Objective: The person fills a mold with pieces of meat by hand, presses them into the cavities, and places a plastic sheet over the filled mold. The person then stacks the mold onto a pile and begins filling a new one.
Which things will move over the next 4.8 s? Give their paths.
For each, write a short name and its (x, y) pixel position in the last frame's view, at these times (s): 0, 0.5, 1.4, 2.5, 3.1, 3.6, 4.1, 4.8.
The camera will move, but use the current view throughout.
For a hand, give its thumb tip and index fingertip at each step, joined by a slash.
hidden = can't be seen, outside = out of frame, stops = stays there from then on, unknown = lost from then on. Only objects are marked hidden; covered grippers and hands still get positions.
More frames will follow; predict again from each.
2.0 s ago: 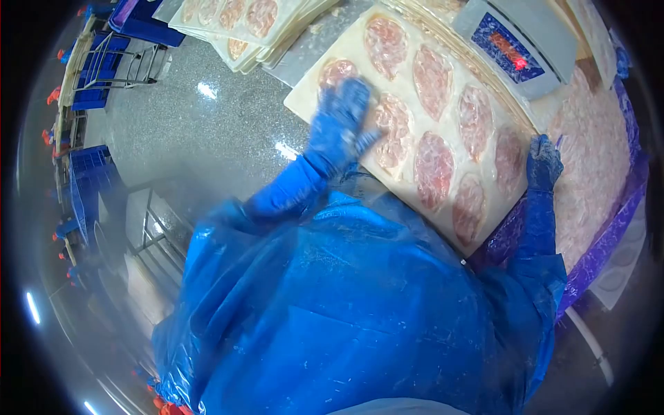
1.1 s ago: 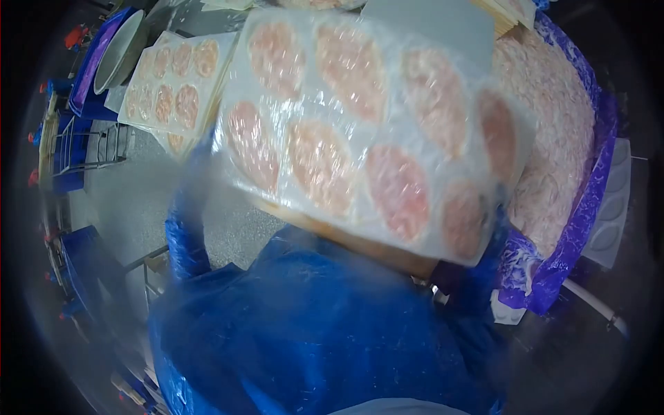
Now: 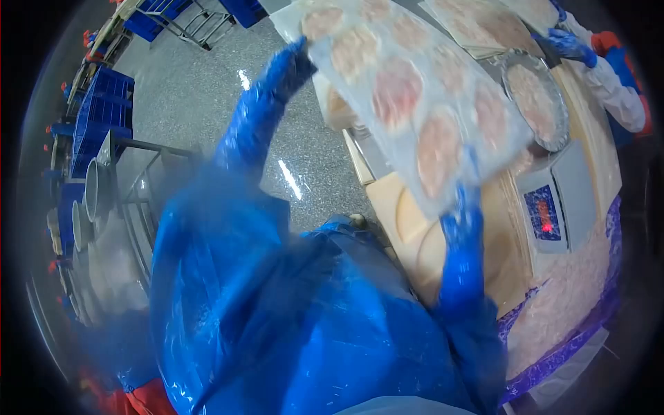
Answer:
white plastic mold tray with oval cavities: (410, 83) (359, 44) stops
piece of raw pink meat: hidden hidden hidden (460, 265) (482, 215) (450, 190) (453, 184) (461, 180)
left hand: (308, 42)/(318, 43) (359, 131)/(356, 103) (309, 104)/(303, 82) (417, 203)/(422, 186) (478, 209)/(488, 203) (448, 174)/(458, 173) (454, 167)/(469, 163) (459, 253)/(484, 233)
right hand: (472, 157)/(456, 146) (381, 160)/(370, 156) (514, 299)/(527, 291) (472, 273)/(480, 271) (485, 227)/(493, 225) (458, 194)/(464, 187) (455, 228)/(460, 220) (487, 277)/(493, 267)

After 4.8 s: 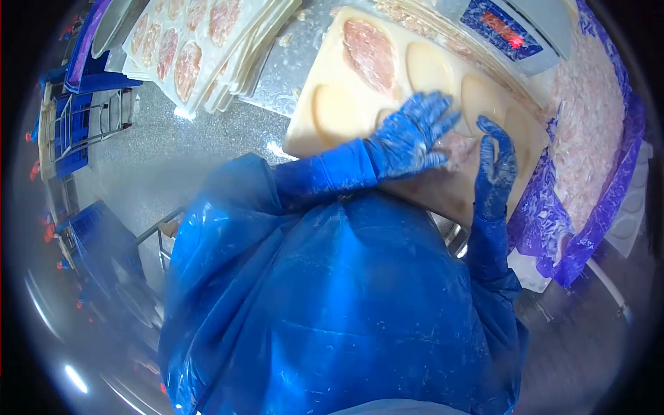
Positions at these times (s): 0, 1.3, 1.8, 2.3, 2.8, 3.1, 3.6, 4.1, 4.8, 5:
piece of raw pink meat: (456, 150) (486, 143) (479, 112) stops
piece of raw pink meat: hidden (458, 167) (458, 167) (458, 167) (458, 167) (454, 166) (448, 164) (462, 168) (459, 97) (439, 81)
left hand: (431, 130)/(443, 90) (500, 124)/(500, 114) (454, 88)/(475, 90) (475, 152)/(494, 145) (465, 116)/(483, 95) (485, 175)/(504, 139) (439, 146)/(455, 122) (454, 169)/(463, 161) (453, 85)/(451, 62) (427, 65)/(427, 46)
right hand: (480, 140)/(479, 124) (504, 138)/(504, 133) (490, 145)/(487, 133) (498, 112)/(492, 98) (503, 145)/(507, 138) (533, 165)/(536, 159) (465, 147)/(478, 126) (460, 172)/(463, 164) (487, 87)/(488, 75) (450, 109)/(452, 97)

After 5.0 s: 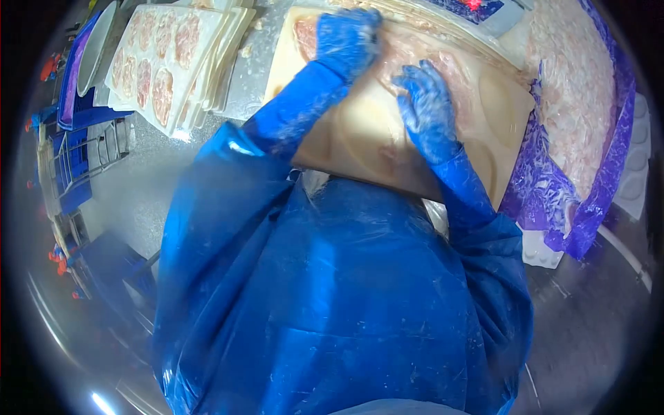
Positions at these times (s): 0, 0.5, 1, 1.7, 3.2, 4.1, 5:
piece of raw pink meat: hidden hidden hidden (565, 155) (496, 121) (506, 127) (509, 130)
left hand: (382, 46)/(379, 27) (380, 52)/(394, 30) (418, 83)/(418, 41) (568, 186)/(583, 180) (497, 106)/(509, 107) (497, 110)/(503, 88) (511, 120)/(522, 96)
right hand: (413, 85)/(413, 73) (403, 105)/(412, 72) (421, 159)/(430, 129) (564, 163)/(567, 150) (514, 139)/(512, 123) (527, 164)/(528, 147) (574, 164)/(571, 142)

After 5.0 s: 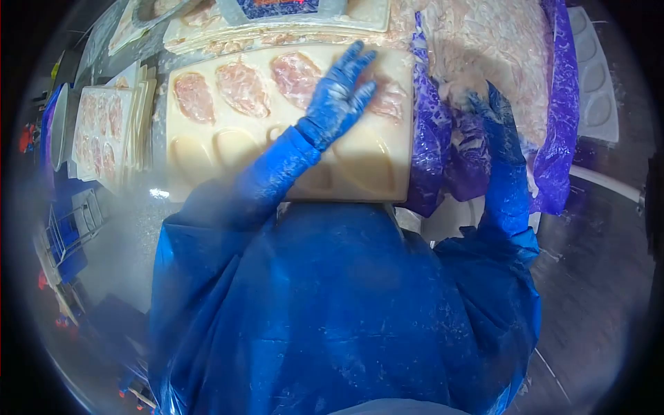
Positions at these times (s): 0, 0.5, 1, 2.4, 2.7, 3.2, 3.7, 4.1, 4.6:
piece of raw pink meat: (382, 99) (367, 84) stops
piece of raw pale pink meat: (472, 99) (356, 144) (368, 150) (242, 156) (235, 150) stops
piece of raw pink meat: hidden hidden (376, 173) (378, 154) (384, 151) (363, 156) (368, 160) (371, 165) (371, 165)
left hand: (372, 87)/(372, 56) (330, 152)/(335, 133) (338, 147)/(335, 132) (267, 162)/(249, 124) (374, 139)/(384, 124) (351, 126)/(354, 106) (362, 181)/(378, 141) (402, 143)/(415, 102) (396, 123)/(408, 87)
right hand: (482, 100)/(471, 77) (373, 159)/(370, 146) (388, 149)/(391, 133) (397, 146)/(404, 127) (399, 144)/(401, 131) (392, 160)/(400, 140) (357, 202)/(368, 167) (475, 84)/(477, 76) (479, 95)/(480, 83)

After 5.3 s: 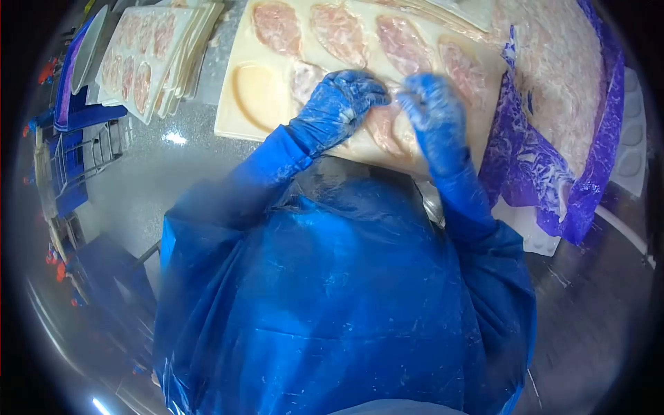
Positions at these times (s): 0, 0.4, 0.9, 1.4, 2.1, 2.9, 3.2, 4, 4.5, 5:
piece of raw pink meat: (455, 149) (455, 149) (455, 149) (455, 149) (449, 135) (443, 130) (446, 136) stops
piece of raw pink meat: hidden hidden hidden hidden hidden hidden hidden (549, 115) (371, 134) (218, 105)
left hand: (366, 100)/(383, 89) (366, 114)/(379, 99) (376, 108)/(378, 99) (368, 128)/(386, 98) (447, 162)/(457, 154) (458, 189)/(481, 160) (465, 181)/(489, 152) (428, 124)/(447, 109) (362, 139)/(375, 115) (228, 85)/(225, 75)
right hand: (401, 96)/(403, 83) (377, 126)/(383, 110) (393, 118)/(397, 106) (399, 163)/(409, 135) (454, 168)/(462, 161) (572, 211)/(576, 204) (560, 131)/(565, 123) (555, 119)/(554, 109) (394, 147)/(395, 110) (291, 118)/(299, 108)

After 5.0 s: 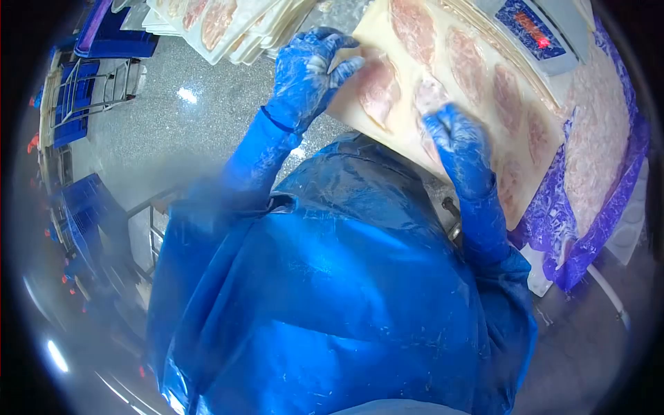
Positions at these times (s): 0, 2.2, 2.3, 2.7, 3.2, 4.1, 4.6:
white plastic mold tray with oval cavities: (459, 102) (459, 102) (459, 102) (459, 102) (459, 102) (460, 106) (471, 109)
piece of raw pink meat: (376, 85) (401, 76) stops
left hand: (363, 64)/(358, 50) (447, 133)/(466, 90) (445, 119)/(465, 81) (474, 77)/(482, 40) (402, 43)/(385, 3) (346, 74)/(326, 54) (341, 76)/(329, 55)
right hand: (416, 126)/(421, 119) (543, 151)/(547, 139) (457, 176)/(453, 154) (429, 191)/(424, 158) (458, 162)/(475, 122) (558, 128)/(561, 122) (588, 130)/(580, 125)

